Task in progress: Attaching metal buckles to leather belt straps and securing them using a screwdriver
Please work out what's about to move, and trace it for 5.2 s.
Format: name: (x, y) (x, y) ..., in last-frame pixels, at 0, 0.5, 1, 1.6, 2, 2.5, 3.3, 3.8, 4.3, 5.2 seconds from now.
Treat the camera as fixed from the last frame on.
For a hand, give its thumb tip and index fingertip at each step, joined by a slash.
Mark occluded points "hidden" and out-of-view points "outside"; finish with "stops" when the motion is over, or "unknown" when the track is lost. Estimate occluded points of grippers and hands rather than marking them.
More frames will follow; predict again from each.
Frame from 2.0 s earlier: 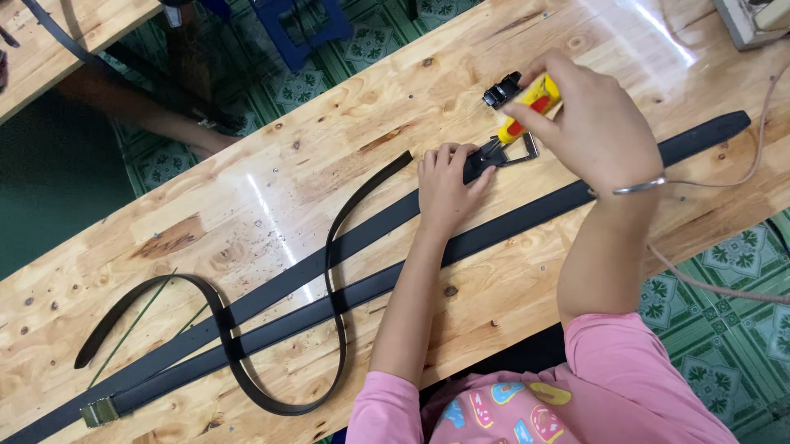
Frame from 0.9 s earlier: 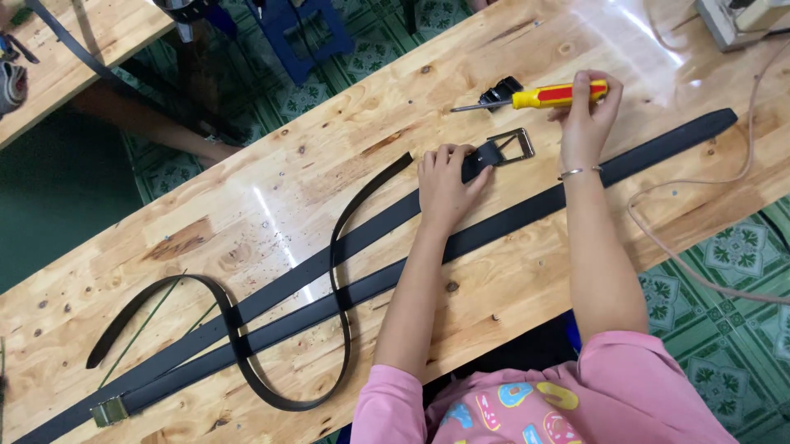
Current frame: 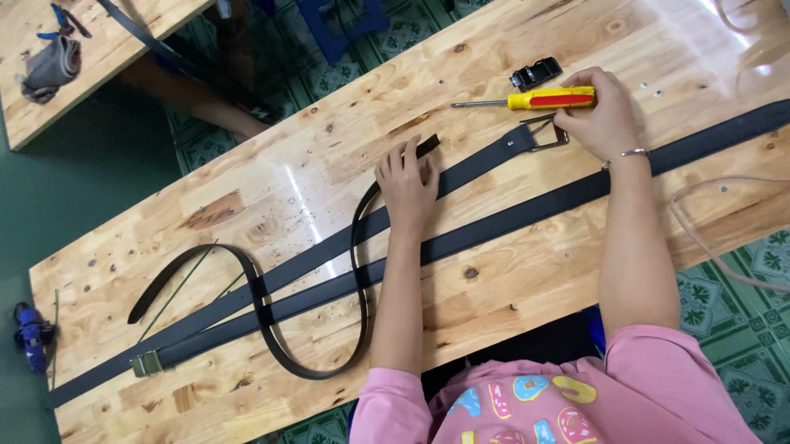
black ratchet buckle: (536, 73) (536, 73) (489, 95) (454, 161) (451, 166) (460, 161) (456, 164) (451, 167) stops
glossy textured black leather strap: (284, 360) (279, 356) (277, 349) stops
left hand: (426, 160)/(419, 138) (420, 157)/(425, 145) (413, 154)/(423, 151) (420, 158)/(427, 155) (421, 161)/(428, 156) (422, 155)/(429, 151) (427, 155)/(430, 150) (428, 154)/(431, 149) (420, 147)/(416, 172) (421, 149)/(425, 172)
right hand: (564, 114)/(570, 89) (551, 68)/(551, 51) (491, 109)/(482, 86) (460, 166)/(443, 151) (456, 174)/(438, 155) (454, 179)/(440, 153) (456, 177)/(443, 156) (442, 180)/(433, 157) (448, 174)/(437, 151) (439, 178)/(431, 154)

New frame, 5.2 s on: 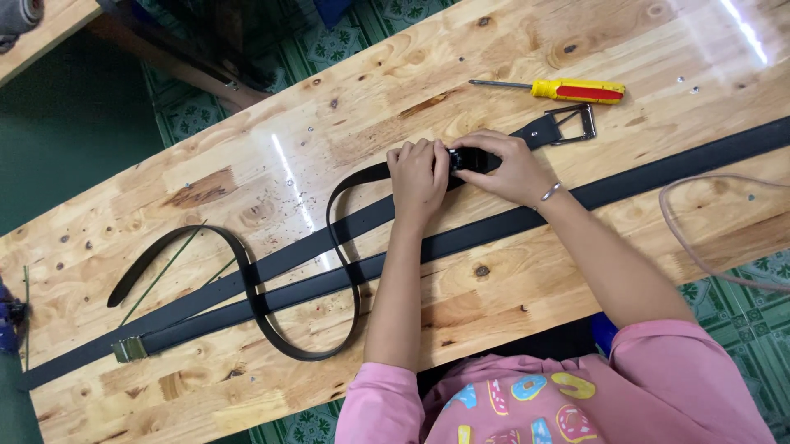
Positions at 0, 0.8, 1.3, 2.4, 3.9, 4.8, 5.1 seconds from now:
black ratchet buckle: (469, 159) (473, 158) (470, 159) (462, 161) (479, 137) (588, 68) (616, 55)
glossy textured black leather strap: (279, 344) (282, 348) (280, 348) (275, 352) (278, 357) (341, 274) (329, 204)
left hand: (441, 140)/(442, 164) (454, 155)/(456, 158) (461, 156)/(449, 159) (456, 153)/(451, 156) (466, 154)/(448, 133) (391, 175)/(397, 159) (288, 229)/(290, 199)
right hand: (458, 173)/(452, 146) (463, 171)/(456, 146) (463, 171)/(453, 147) (455, 174)/(449, 145) (474, 143)/(473, 126) (582, 63)/(596, 55) (620, 49)/(628, 47)

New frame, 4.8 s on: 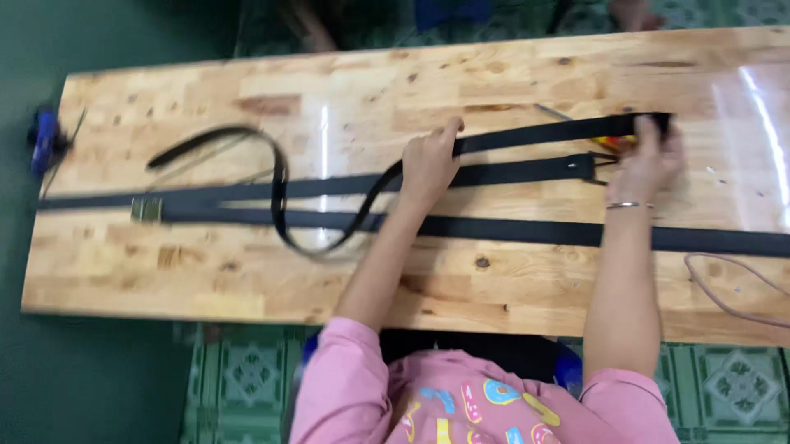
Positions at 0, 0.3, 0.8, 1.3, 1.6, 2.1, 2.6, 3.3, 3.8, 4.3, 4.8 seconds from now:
black ratchet buckle: (644, 125) (652, 134) (637, 136) (623, 137) (555, 147) (537, 156) (548, 152) (520, 165) (514, 167) (455, 174) (433, 161)
glossy textured black leather strap: (364, 216) (379, 152) (403, 125) (360, 125) (331, 173) (321, 189) (315, 190) (318, 193) (313, 193) (297, 194) (300, 203)
left hand: (446, 146)/(458, 132) (344, 152)/(359, 126) (252, 128)/(241, 91) (126, 135)/(72, 85) (108, 154)/(108, 134) (162, 230)/(120, 218) (163, 214)/(143, 222) (150, 204)/(129, 202) (138, 208)/(94, 204) (74, 208)/(6, 206) (79, 233)/(27, 225)
right hand: (641, 119)/(656, 116) (677, 119)/(684, 120) (677, 140)/(692, 153) (650, 121)/(661, 119) (584, 128)/(600, 133) (586, 142)/(586, 128) (584, 144)/(583, 126) (578, 146)/(574, 133) (571, 146)/(569, 133) (537, 149)/(548, 136) (533, 148)/(542, 134)

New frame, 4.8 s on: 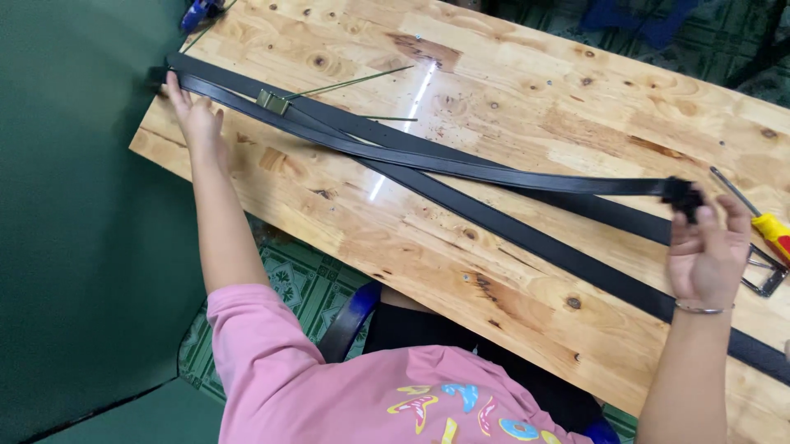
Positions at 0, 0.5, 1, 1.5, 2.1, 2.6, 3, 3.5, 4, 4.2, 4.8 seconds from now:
yellow and red screwdriver: (767, 226) (767, 226) (767, 226) (767, 226) (767, 226) (767, 226) outside outside outside outside outside
black ratchet buckle: (683, 196) (746, 209) (782, 233) outside outside outside stops
glossy textured black leather strap: (413, 160) (413, 146) (418, 147) (420, 149) (416, 145) (407, 144) (414, 135) stops
matte black belt with pin buckle: (438, 152) (438, 152) (438, 152) (438, 152) (438, 152) (438, 152) (438, 152) (472, 167) (471, 162) (482, 163) (485, 166)
left hand: (207, 102)/(170, 75) (269, 108)/(234, 97) (577, 173)/(603, 137) (648, 218)/(676, 201) (648, 217)/(671, 203) (629, 215)/(640, 214) (651, 214)/(658, 203) (663, 241)/(660, 214) (659, 225)/(656, 203) (656, 225)/(657, 201) (740, 270)/(771, 251)
right hand: (702, 212)/(724, 202) (738, 223)/(771, 204) (768, 226)/(772, 217) (708, 208)/(743, 191) (754, 226)/(767, 212) (754, 233)/(762, 218) outside outside outside outside outside

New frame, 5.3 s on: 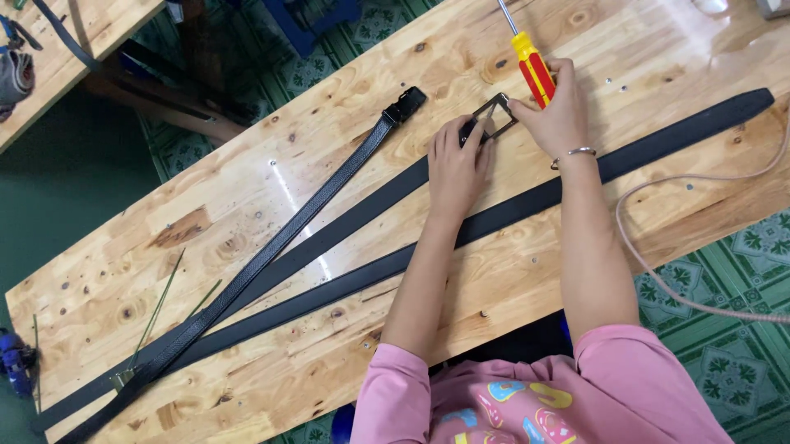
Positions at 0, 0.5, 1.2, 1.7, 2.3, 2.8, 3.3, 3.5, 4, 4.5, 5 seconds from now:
yellow and red screwdriver: (525, 48) (522, 49) (525, 47) (521, 50) (512, 60) (514, 62) (521, 55) (554, 29) (484, 51) (447, 114) (450, 118)
matte black belt with pin buckle: (290, 263) (284, 265) (284, 264) (282, 267) (277, 279) (264, 285) (266, 280) (267, 281) (277, 275) stops
black belt with brass buckle: (469, 229) (469, 229) (469, 229) (469, 229) (469, 229) (469, 229) (469, 229) (469, 229) (469, 229) (469, 229) (420, 251)
left hand: (488, 141)/(484, 120) (488, 140)/(483, 123) (486, 141)/(483, 123) (487, 141)/(484, 123) (479, 182)/(462, 148) (476, 184)/(460, 150) (473, 184)/(458, 151) (451, 178)/(444, 150) (391, 173)/(382, 157) (442, 210)/(413, 180) (241, 336)/(236, 322)
right hand: (508, 104)/(542, 72) (504, 102)/(538, 74) (504, 101)/(539, 75) (502, 102)/(536, 73) (504, 105)/(534, 78) (505, 112)/(535, 81) (524, 100)/(542, 72) (553, 84)/(569, 68) (494, 91)/(512, 74) (498, 87)/(471, 98) (489, 99)/(464, 109)

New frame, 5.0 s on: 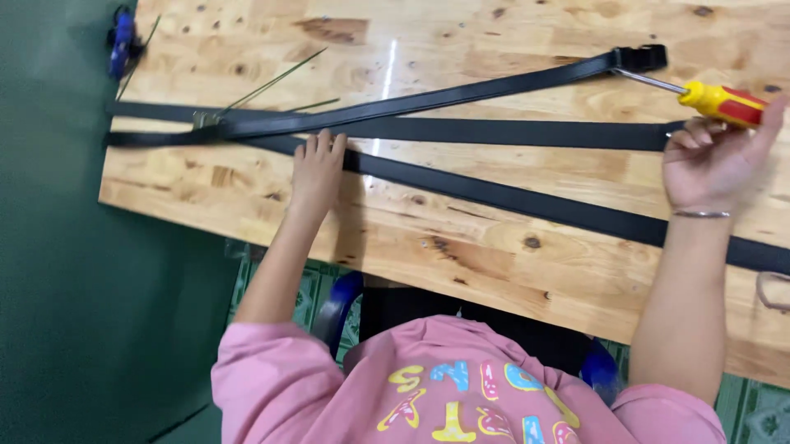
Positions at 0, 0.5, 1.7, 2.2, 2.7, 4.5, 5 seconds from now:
yellow and red screwdriver: (701, 97) (706, 98) (693, 105) (693, 102) (676, 108) outside (747, 133)
black belt with brass buckle: (531, 205) (526, 203) (587, 225) (584, 224) (584, 224) hidden (166, 304)
long thin green strip: (274, 81) (274, 81) (274, 81) (291, 90) (219, 56) (313, 86) (313, 86)
left hand: (331, 158)/(338, 143) (340, 163)/(351, 147) (284, 140)/(278, 142) (255, 134)/(258, 143) (128, 91)/(148, 92) unknown
right hand: (783, 102)/(730, 97) (773, 108)/(744, 93) (769, 107)/(741, 94) (781, 92)/(735, 93) (764, 94)/(720, 95) outside outside

